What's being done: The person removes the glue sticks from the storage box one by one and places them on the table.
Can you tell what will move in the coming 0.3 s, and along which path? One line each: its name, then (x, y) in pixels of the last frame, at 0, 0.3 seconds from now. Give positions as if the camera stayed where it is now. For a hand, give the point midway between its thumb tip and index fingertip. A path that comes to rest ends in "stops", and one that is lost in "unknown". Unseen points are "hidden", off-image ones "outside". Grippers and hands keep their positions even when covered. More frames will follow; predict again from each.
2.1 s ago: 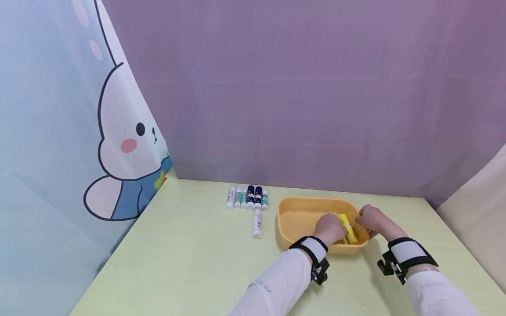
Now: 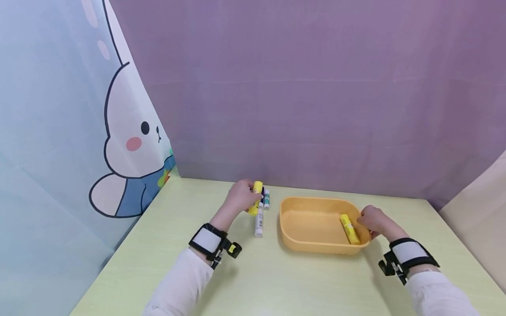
yellow glue stick: (255, 197) (249, 206)

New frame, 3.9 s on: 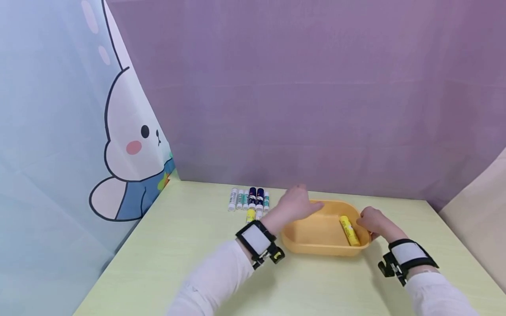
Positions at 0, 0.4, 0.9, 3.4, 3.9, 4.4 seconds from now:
yellow glue stick: (349, 231) (349, 231) (349, 231) (350, 230) (343, 223) (336, 209)
left hand: (313, 195) (342, 214) (347, 223) (350, 238) (345, 231) (336, 214)

